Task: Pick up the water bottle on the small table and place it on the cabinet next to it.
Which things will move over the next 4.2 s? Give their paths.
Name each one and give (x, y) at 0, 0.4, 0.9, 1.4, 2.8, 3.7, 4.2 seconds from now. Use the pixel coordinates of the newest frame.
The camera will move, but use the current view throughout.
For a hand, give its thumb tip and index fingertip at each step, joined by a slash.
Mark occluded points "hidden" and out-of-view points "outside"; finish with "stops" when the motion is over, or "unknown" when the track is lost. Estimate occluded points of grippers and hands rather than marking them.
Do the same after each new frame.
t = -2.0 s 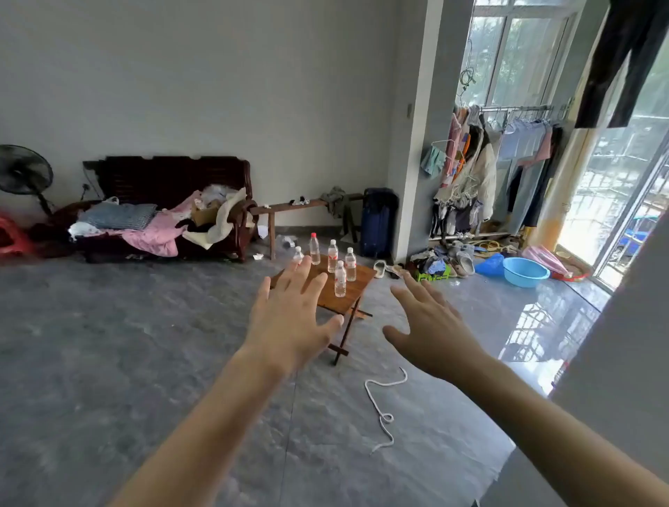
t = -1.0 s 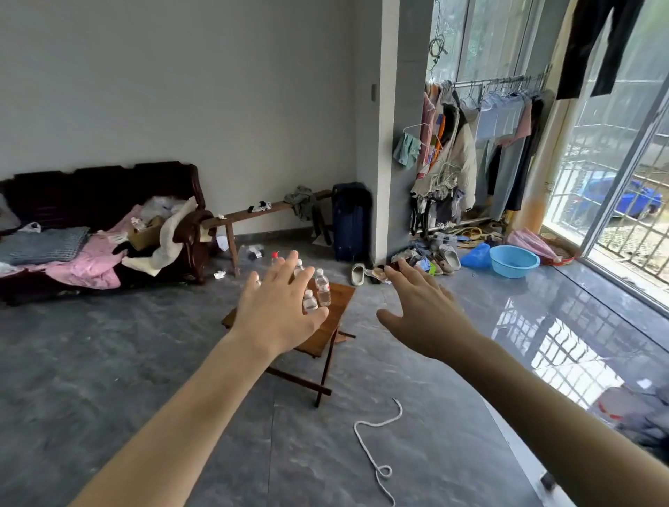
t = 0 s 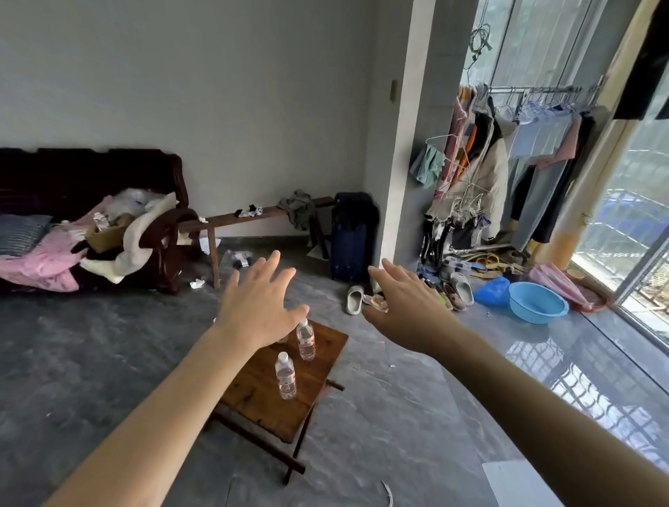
clear water bottle, white cap, red label: (285, 377) (285, 377) (285, 377) (285, 377) (282, 353) (333, 205) (386, 159)
left hand: (309, 298)/(293, 261) (289, 261)/(275, 239) (286, 271)/(268, 256) (287, 317)/(265, 303) (295, 351)/(277, 344) (342, 202)/(327, 185) (398, 154)/(386, 138)
right hand: (364, 306)/(369, 262) (329, 260)/(331, 233) (317, 261)/(312, 243) (309, 296)/(302, 288) (301, 375)/(295, 372) (350, 238)/(335, 251) (400, 200)/(383, 211)

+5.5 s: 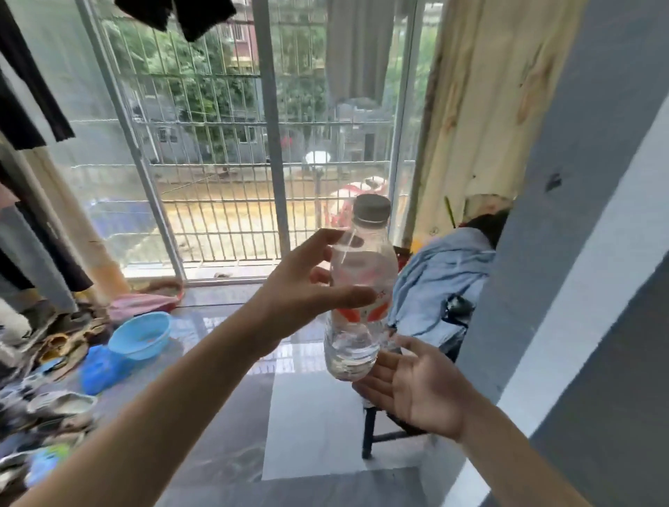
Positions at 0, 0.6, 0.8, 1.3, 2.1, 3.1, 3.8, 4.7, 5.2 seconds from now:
clear water bottle, white cap, red label: (361, 293) (605, 321) outside hidden hidden hidden hidden hidden hidden
left hand: (375, 298)/(361, 244) (621, 327)/(627, 272) outside unknown
right hand: (385, 339)/(353, 359) (584, 380)/(522, 384) outside/(594, 424) unknown

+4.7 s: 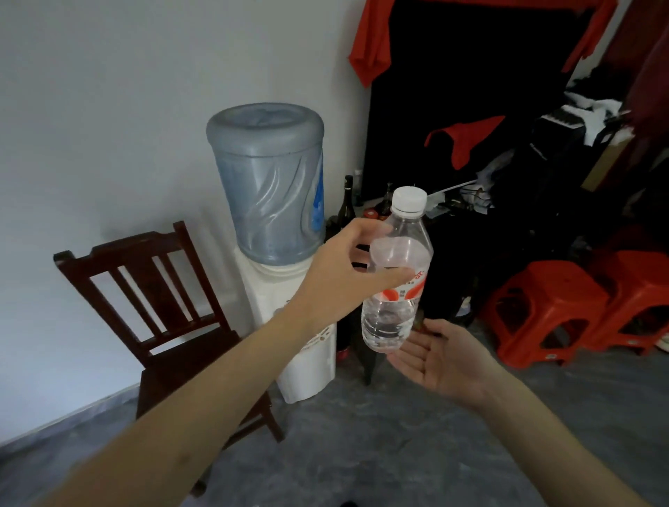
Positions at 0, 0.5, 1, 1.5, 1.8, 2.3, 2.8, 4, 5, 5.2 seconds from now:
clear water bottle, white cap, red label: (396, 274) (410, 204) (428, 180) (405, 206) (395, 220) (389, 224) (392, 223) hidden hidden hidden
left hand: (409, 271)/(390, 228) (419, 203)/(405, 177) (433, 177)/(418, 163) (410, 209)/(396, 197) (400, 224)/(388, 212) (393, 227)/(380, 217) (398, 237)/(375, 214) outside unknown
right hand: (416, 323)/(389, 334) (426, 254)/(406, 264) (436, 221)/(423, 232) (409, 238)/(401, 247) (401, 244)/(394, 253) (396, 240)/(392, 246) (403, 234)/(402, 234) (484, 487)/(411, 478) unknown

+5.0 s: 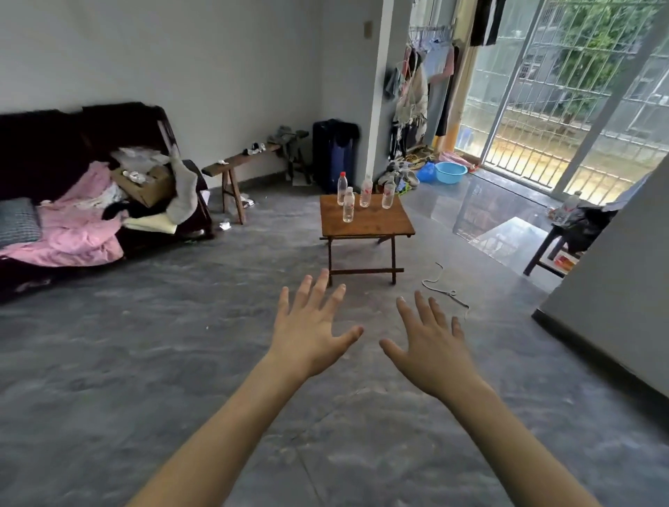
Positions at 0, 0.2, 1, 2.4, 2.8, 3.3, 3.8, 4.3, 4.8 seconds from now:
clear water bottle, white cap, red label: (348, 206) (348, 206) (348, 206) (348, 206) (348, 206) (348, 206) (348, 206) (349, 207) (353, 189)
left hand: (360, 323)/(341, 279) (354, 312)/(333, 273) (317, 219)/(305, 195) (347, 158)/(337, 144) (345, 154)/(339, 141) (345, 174)/(345, 163) (345, 198)/(344, 186) (349, 208)/(349, 198) (355, 190)/(353, 181)
right hand: (381, 336)/(401, 293) (374, 324)/(392, 284) (335, 215)/(346, 194) (365, 157)/(370, 149) (361, 151)/(366, 144) (360, 165)/(366, 160) (357, 202)/(361, 198) (353, 216)/(356, 208) (356, 208)/(354, 205)

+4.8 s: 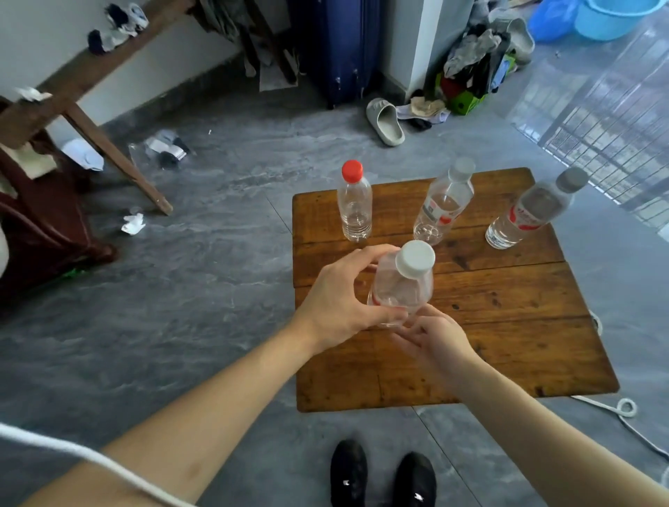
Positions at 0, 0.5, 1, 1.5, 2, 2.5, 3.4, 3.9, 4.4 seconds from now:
clear water bottle, white cap, red label: (401, 284) (572, 131) hidden hidden hidden hidden hidden hidden hidden
left hand: (409, 313)/(399, 247) (582, 202)/(579, 29) unknown
right hand: (409, 334)/(400, 306) (526, 259)/(472, 246) unknown

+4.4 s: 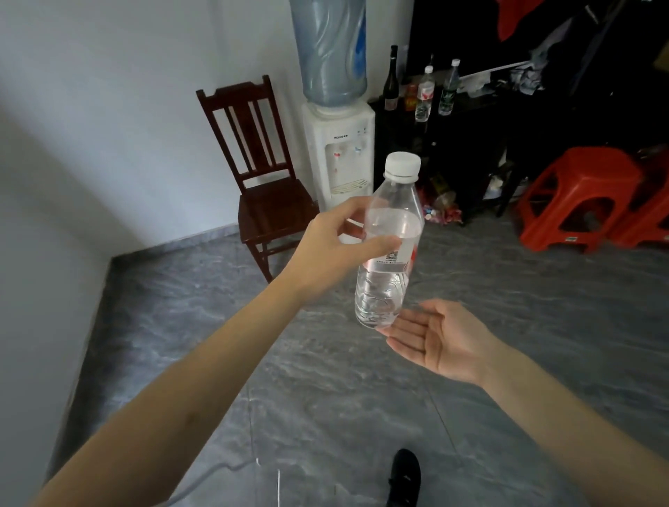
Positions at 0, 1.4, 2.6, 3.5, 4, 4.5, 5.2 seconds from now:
clear water bottle, white cap, red label: (389, 244) (448, 53) (444, 37) (402, 71) (400, 91) (401, 96) (401, 98)
left hand: (397, 238)/(390, 207) (452, 46)/(452, 31) (448, 33)/(438, 26) (405, 74)/(398, 61) (404, 91)/(395, 85) (406, 97)/(397, 91) (410, 79)/(396, 71)
right hand: (413, 308)/(385, 317) (460, 119)/(442, 125) (458, 74)/(448, 82) (411, 101)/(403, 109) (410, 113)/(403, 122) (412, 113)/(406, 119) (420, 70)/(418, 76)

